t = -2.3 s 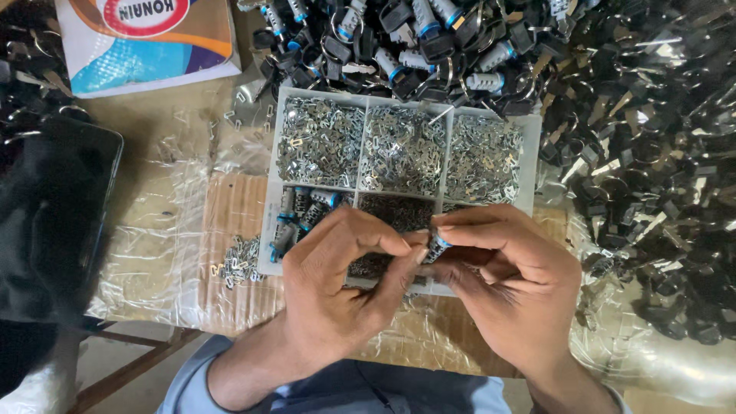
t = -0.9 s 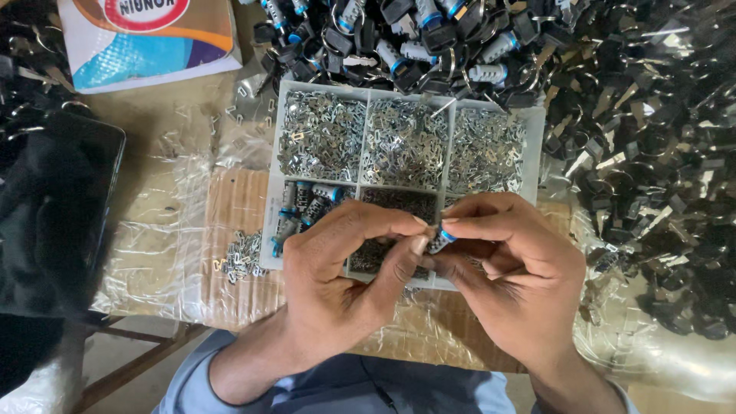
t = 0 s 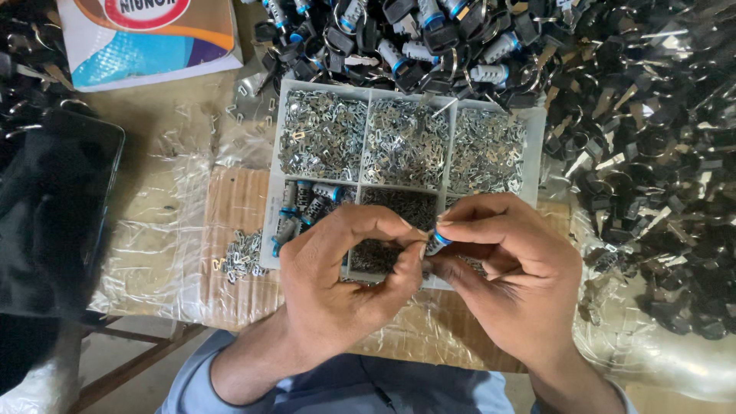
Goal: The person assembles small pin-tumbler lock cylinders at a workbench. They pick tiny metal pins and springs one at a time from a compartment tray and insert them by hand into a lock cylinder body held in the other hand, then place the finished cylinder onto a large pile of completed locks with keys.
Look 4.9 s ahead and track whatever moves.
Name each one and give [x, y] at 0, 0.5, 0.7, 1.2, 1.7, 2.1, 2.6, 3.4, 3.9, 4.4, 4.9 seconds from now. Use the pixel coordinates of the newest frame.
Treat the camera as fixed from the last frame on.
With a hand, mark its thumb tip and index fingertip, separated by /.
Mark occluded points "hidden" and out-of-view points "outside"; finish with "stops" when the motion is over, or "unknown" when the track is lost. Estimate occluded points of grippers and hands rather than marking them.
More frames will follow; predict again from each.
grey lock cylinder with blue cap: [436, 243] [435, 248] [432, 247] [451, 224] [441, 239] [437, 243] [422, 277] [482, 408] [496, 377] [559, 312] [518, 386]
black-headed keys on a ring: hidden hidden hidden hidden hidden hidden hidden hidden [339, 390] [539, 329] [539, 329]
left hand: [413, 245]/[395, 221] [416, 251]/[396, 235] [415, 251]/[394, 232] [402, 242]/[417, 215] [410, 250]/[410, 236] [408, 253]/[400, 233] [413, 278]/[403, 253] [608, 124]/[621, 122] [346, 371]/[364, 357] [457, 356]/[467, 341] [357, 369]/[374, 354]
right hand: [438, 262]/[444, 227] [440, 263]/[442, 234] [438, 265]/[440, 233] [449, 244]/[463, 204] [442, 255]/[453, 224] [441, 256]/[446, 229] [428, 282]/[429, 260] outside/[500, 401] [492, 393]/[518, 366] [549, 336]/[585, 310] [505, 403]/[535, 367]

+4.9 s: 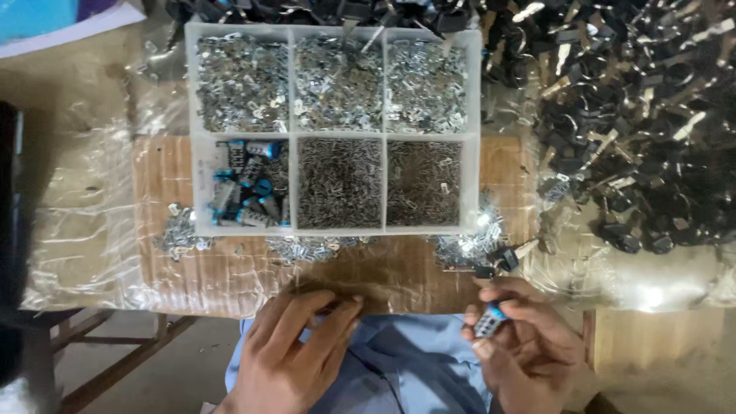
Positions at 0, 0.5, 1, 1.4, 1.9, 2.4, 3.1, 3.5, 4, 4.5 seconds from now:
grey lock cylinder with blue cap: [489, 322] [409, 347] [401, 321] [390, 325] [366, 337] [387, 340] [392, 324] [419, 324] [425, 338] [391, 331]
left hand: [335, 331]/[349, 315] [369, 310]/[360, 265] [336, 340]/[330, 322] [363, 334]/[355, 319] [297, 314]/[265, 274] [316, 332]/[320, 317] [363, 355]/[373, 335] [370, 310]/[370, 266] [344, 324]/[352, 291] [365, 347]/[358, 338]
right hand: [478, 341]/[503, 302] [401, 371]/[414, 328] [393, 347]/[406, 301] [385, 345]/[391, 304] [361, 356]/[363, 314] [382, 362]/[392, 315] [385, 354]/[393, 312] [406, 350]/[418, 304] [412, 356]/[428, 313] [385, 353]/[394, 310]

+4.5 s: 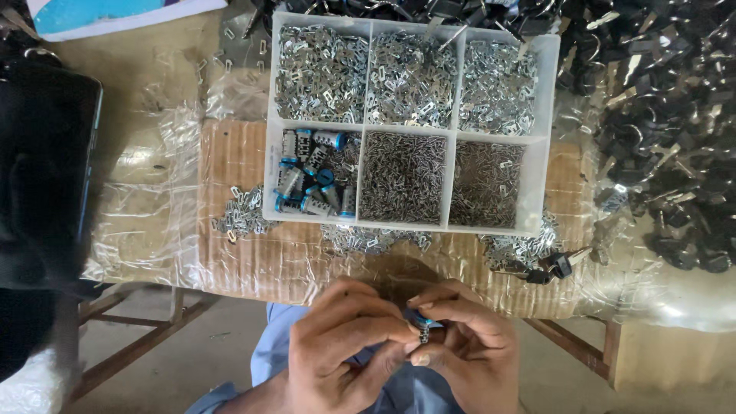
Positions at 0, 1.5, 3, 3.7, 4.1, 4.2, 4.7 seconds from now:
grey lock cylinder with blue cap: [423, 330] [426, 325] [445, 331] [479, 348] [435, 324] [431, 324] [541, 323]
left hand: [400, 343]/[395, 333] [403, 350]/[418, 335] [422, 349]/[424, 338] [431, 327]/[441, 294] [400, 329]/[401, 315] [415, 340]/[420, 330] [490, 322]/[510, 291]
right hand: [415, 351]/[428, 309] [418, 352]/[428, 314] [436, 352]/[452, 311] [462, 361]/[487, 325] [423, 350]/[441, 306] [424, 346]/[440, 308] [539, 334]/[552, 319]

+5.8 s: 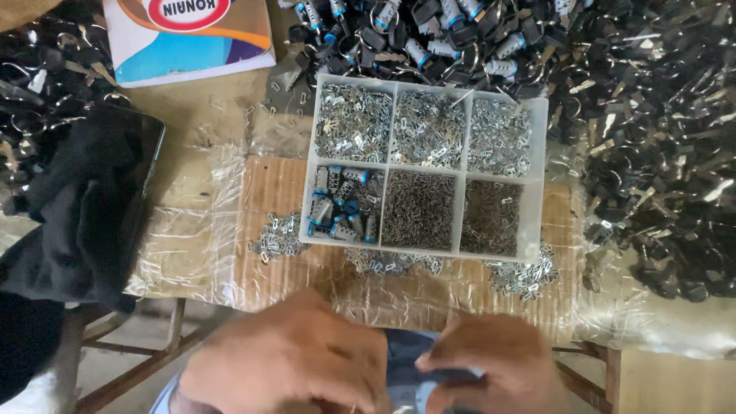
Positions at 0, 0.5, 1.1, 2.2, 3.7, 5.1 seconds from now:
left hand: [393, 363]/[405, 340] [345, 190]/[354, 160] [407, 228]/[394, 223] [412, 223]/[412, 207] [418, 217]/[416, 207] [424, 215]/[420, 204]
right hand: [438, 386]/[438, 348] [437, 207]/[435, 177] [464, 209]/[458, 176] [479, 205]/[471, 178] [454, 223]/[462, 177] [456, 225]/[465, 187]

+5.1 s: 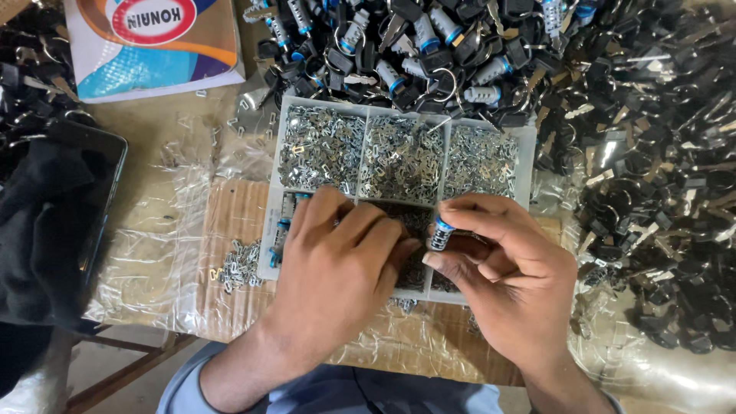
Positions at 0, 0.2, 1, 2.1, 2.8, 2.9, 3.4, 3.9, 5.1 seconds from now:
grey lock cylinder with blue cap: [440, 233] [435, 244] [427, 257] [436, 250] [437, 252] [433, 256] [439, 234] [432, 246] [437, 241]
left hand: [403, 245]/[398, 234] [408, 254]/[410, 240] [411, 264]/[407, 253] [421, 261]/[404, 250] [417, 251]/[401, 235] [418, 254]/[399, 240] [401, 246]/[400, 228] [411, 256]/[405, 238] [407, 256]/[404, 238]
right hand: [437, 256]/[447, 217] [441, 263]/[446, 226] [428, 268]/[436, 238] [429, 269]/[442, 238] [431, 268]/[447, 242] [429, 272]/[448, 248] [435, 255]/[452, 218] [432, 265]/[438, 235] [437, 260]/[443, 227]

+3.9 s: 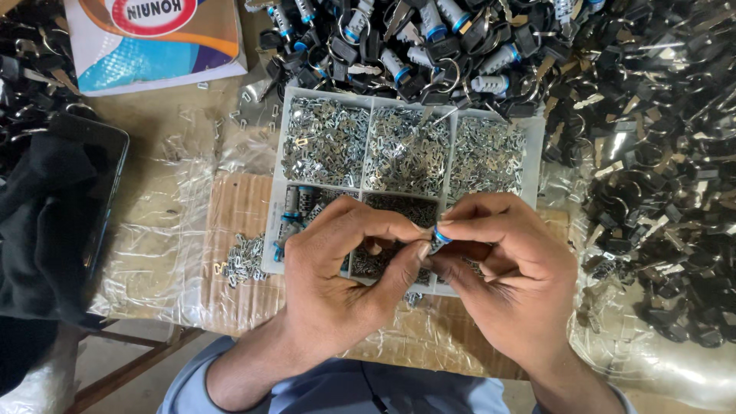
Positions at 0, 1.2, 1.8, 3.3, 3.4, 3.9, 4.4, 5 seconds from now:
grey lock cylinder with blue cap: [437, 239] [442, 234] [444, 227] [538, 272] [588, 335] [485, 403] [522, 376] [566, 323]
left hand: [416, 249]/[411, 231] [413, 250]/[409, 231] [403, 240]/[407, 215] [305, 239]/[287, 223] [375, 269]/[381, 247] [623, 170]/[640, 165] [375, 337]/[387, 323] [432, 359]/[434, 342]
right hand: [438, 259]/[444, 229] [442, 253]/[449, 220] [437, 245]/[450, 207] [522, 301]/[554, 258] [557, 360]/[599, 327] [470, 412]/[496, 391] [503, 392]/[534, 368] [545, 339]/[585, 317]

